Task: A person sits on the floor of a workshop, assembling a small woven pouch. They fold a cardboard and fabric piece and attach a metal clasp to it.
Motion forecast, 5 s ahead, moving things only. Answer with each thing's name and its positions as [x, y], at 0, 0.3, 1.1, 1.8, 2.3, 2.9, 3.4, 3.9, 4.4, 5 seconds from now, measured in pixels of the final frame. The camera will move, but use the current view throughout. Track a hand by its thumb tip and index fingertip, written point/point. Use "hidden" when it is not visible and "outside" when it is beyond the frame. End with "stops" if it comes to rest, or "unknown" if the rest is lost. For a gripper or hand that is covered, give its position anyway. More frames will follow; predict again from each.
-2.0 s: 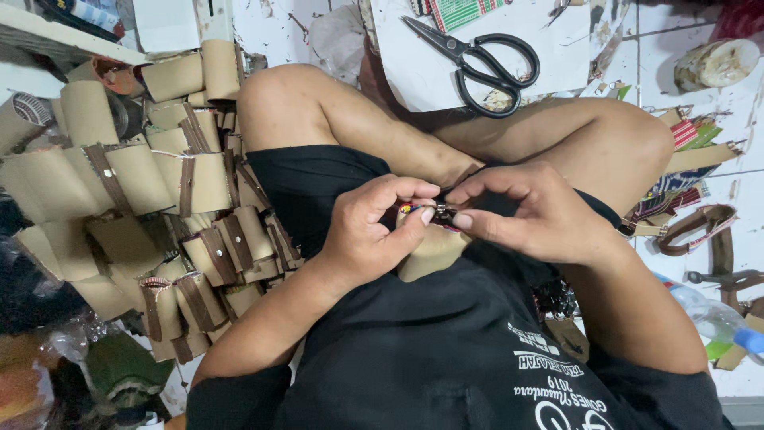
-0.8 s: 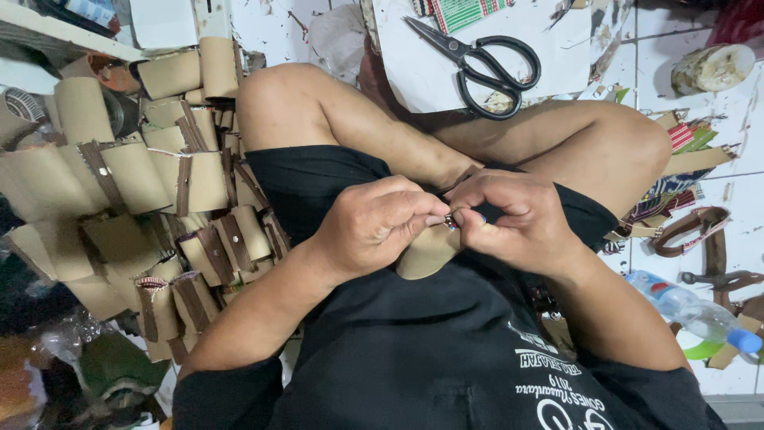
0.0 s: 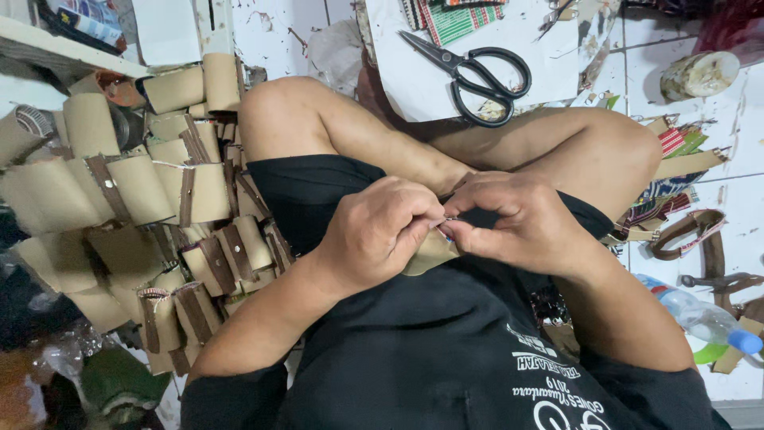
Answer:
tan pouch with woven lining: [430, 248] [440, 191] [450, 129] [437, 144] [484, 112] [527, 37] [527, 37] [520, 8] [463, 80] [470, 148]
metal zipper slider with tan tab: [445, 221] hidden hidden hidden [412, 141] [433, 133] [552, 120] [548, 96] [543, 69] [543, 69]
left hand: [437, 214]/[443, 213] [466, 215]/[455, 216] [438, 153]/[431, 141] [454, 157]/[464, 136] [406, 140]/[415, 132] [433, 140]/[435, 124] [545, 102]/[554, 59] [520, 45]/outside [477, 100]/[453, 39] [385, 172]/[420, 99]
right hand: [442, 229]/[448, 223] [456, 199]/[448, 187] [528, 118]/[514, 112] [475, 142]/[473, 141] [533, 86]/[524, 96] [546, 91]/[568, 78] [578, 110]/[568, 111] [532, 95]/[543, 74] [480, 125]/[496, 79] [518, 139]/[522, 113]

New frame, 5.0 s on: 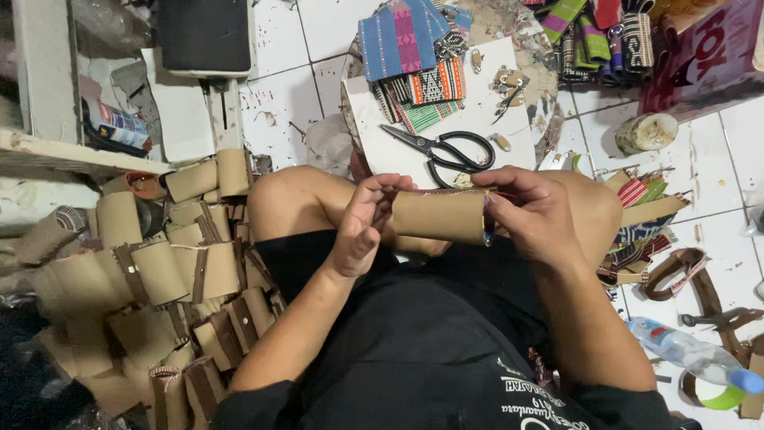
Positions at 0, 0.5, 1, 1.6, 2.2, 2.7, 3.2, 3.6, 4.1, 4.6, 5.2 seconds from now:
tan pouch with woven lining: [442, 216] [431, 286] [422, 281] [424, 283] [428, 284] [428, 279] [415, 263] [351, 190] [375, 204] [382, 210] [382, 212]
black scissors: [441, 150] [441, 150] [441, 150] [441, 150] [441, 150] [441, 150] [439, 154] [472, 186] [451, 207] [456, 214] [467, 214]
left hand: [368, 244]/[396, 179] [422, 273]/[422, 260] [422, 254]/[424, 240] [420, 237]/[423, 236] [420, 244]/[420, 223] [431, 256]/[433, 231] [432, 295]/[437, 244] [372, 200]/[337, 163] [395, 221]/[365, 168] [405, 237]/[376, 176] [401, 247]/[374, 182]
right hand: [482, 205]/[482, 183] [427, 266]/[429, 257] [432, 251]/[429, 250] [431, 249]/[427, 242] [435, 257]/[435, 242] [444, 208]/[449, 202] [469, 178]/[463, 148] [466, 215]/[479, 203] [444, 247]/[476, 204] [447, 252]/[474, 215] [452, 254]/[481, 215]

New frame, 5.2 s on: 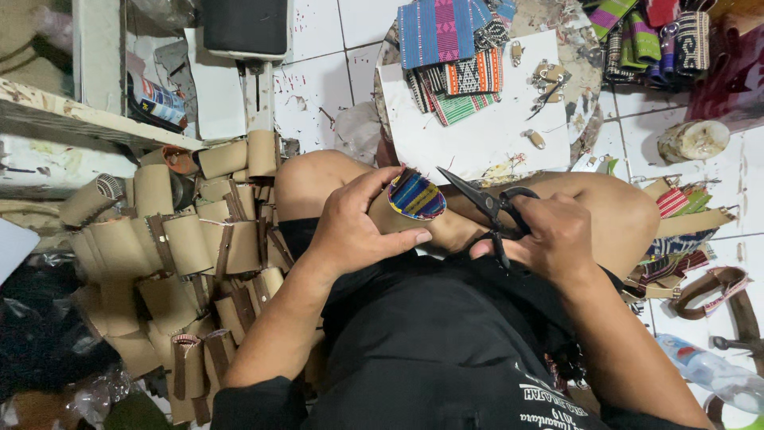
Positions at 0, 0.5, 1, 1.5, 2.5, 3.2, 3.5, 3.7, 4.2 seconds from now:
tan pouch with woven lining: [407, 201] [408, 202] [414, 208] [415, 211] [425, 230] [453, 271] [452, 279] [451, 280] [444, 282]
black scissors: [493, 210] [488, 213] [478, 213] [476, 216] [469, 161] stops
left hand: [423, 238]/[402, 171] [424, 238]/[406, 173] [430, 235]/[415, 178] [433, 243]/[418, 183] [438, 249]/[426, 197] [444, 244]/[439, 225] [449, 242]/[445, 231] [452, 240]/[453, 234] [446, 243]/[447, 240]
right hand: [474, 249]/[507, 212] [471, 253]/[502, 216] [463, 252]/[499, 211] [463, 251]/[498, 214] [478, 180]/[489, 154] [451, 239]/[448, 231] [455, 240]/[454, 241] [459, 241]/[459, 244] [452, 239]/[450, 238]

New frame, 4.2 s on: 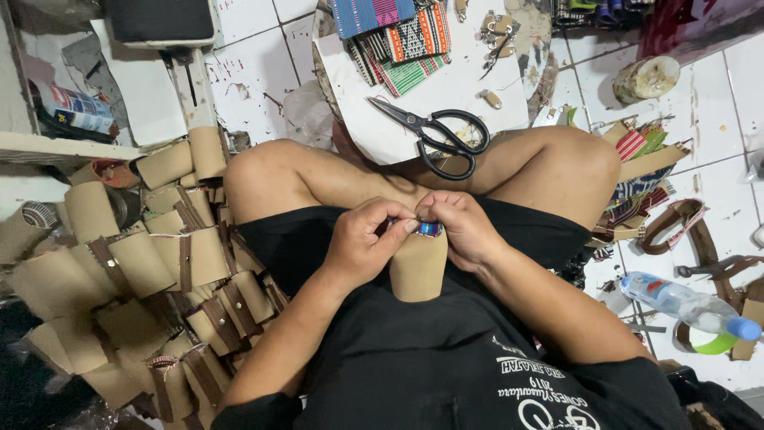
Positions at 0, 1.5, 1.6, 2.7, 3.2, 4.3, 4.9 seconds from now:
metal zipper slider with tan tab: [491, 99] [452, 180] [438, 203] [411, 223] [409, 230] [408, 237] [419, 222]
left hand: [414, 221]/[414, 218] [406, 223]/[407, 212] [407, 223]/[406, 211] [410, 226]/[409, 217] [412, 225]/[410, 217] [400, 223]/[402, 221] [394, 230]/[397, 226]
right hand: [422, 214]/[419, 213] [445, 190]/[445, 171] [435, 218]/[433, 199] [412, 225]/[410, 220] [414, 229]/[406, 226] [420, 238]/[410, 204] [427, 228]/[426, 215]

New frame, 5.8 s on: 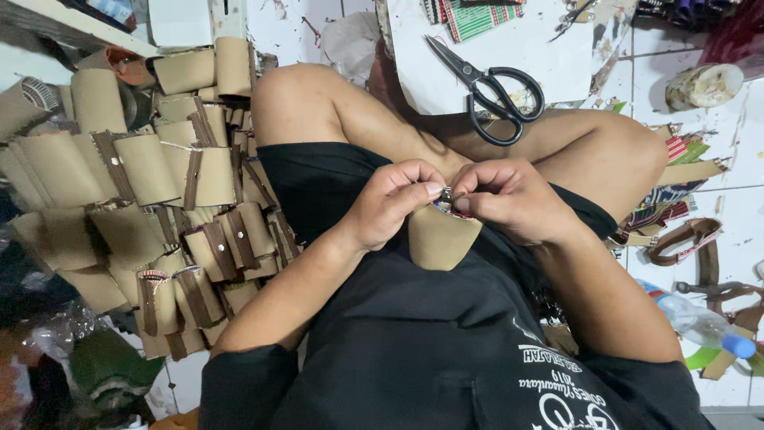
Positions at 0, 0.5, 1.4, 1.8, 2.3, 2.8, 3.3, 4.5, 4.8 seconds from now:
right hand: [453, 209]/[457, 206] [455, 210]/[457, 206] [448, 202]/[448, 194] [450, 208]/[448, 198] [458, 201]/[455, 195] [448, 201]/[448, 189] [447, 196]/[447, 188] [455, 201]/[455, 199] [455, 196]/[455, 196]

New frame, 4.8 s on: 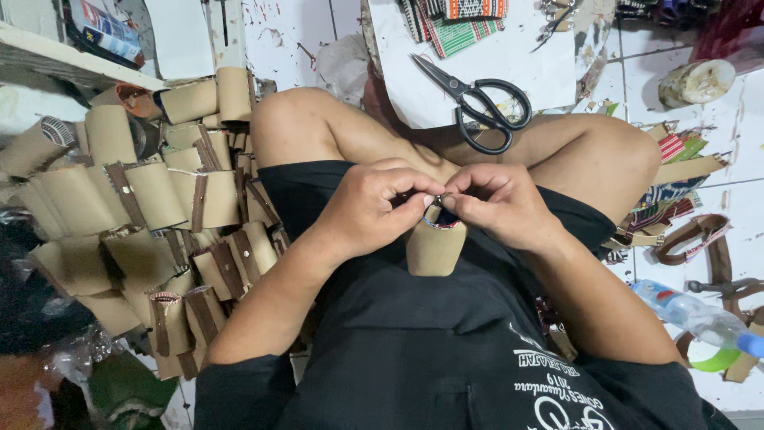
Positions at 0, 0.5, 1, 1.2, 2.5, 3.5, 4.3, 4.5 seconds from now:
tan pouch with woven lining: [436, 241] [434, 245] [444, 230] [450, 215] [465, 201] [489, 171] [51, 258] hidden
metal zipper slider with tan tab: [437, 201] [443, 199] [453, 185] hidden hidden hidden hidden hidden
left hand: [427, 200]/[438, 197] [432, 198]/[431, 189] [430, 185]/[427, 157] [455, 225]/[446, 170] [475, 221]/[465, 156] [490, 171]/[481, 163] [68, 252]/[20, 261] [160, 236]/[107, 244]
right hand: [446, 209]/[446, 209] [438, 216]/[436, 209] [449, 196]/[444, 192] [467, 178]/[456, 178] [471, 180]/[468, 175] [506, 157]/[507, 163] [498, 127]/[499, 114] [493, 128]/[493, 115]

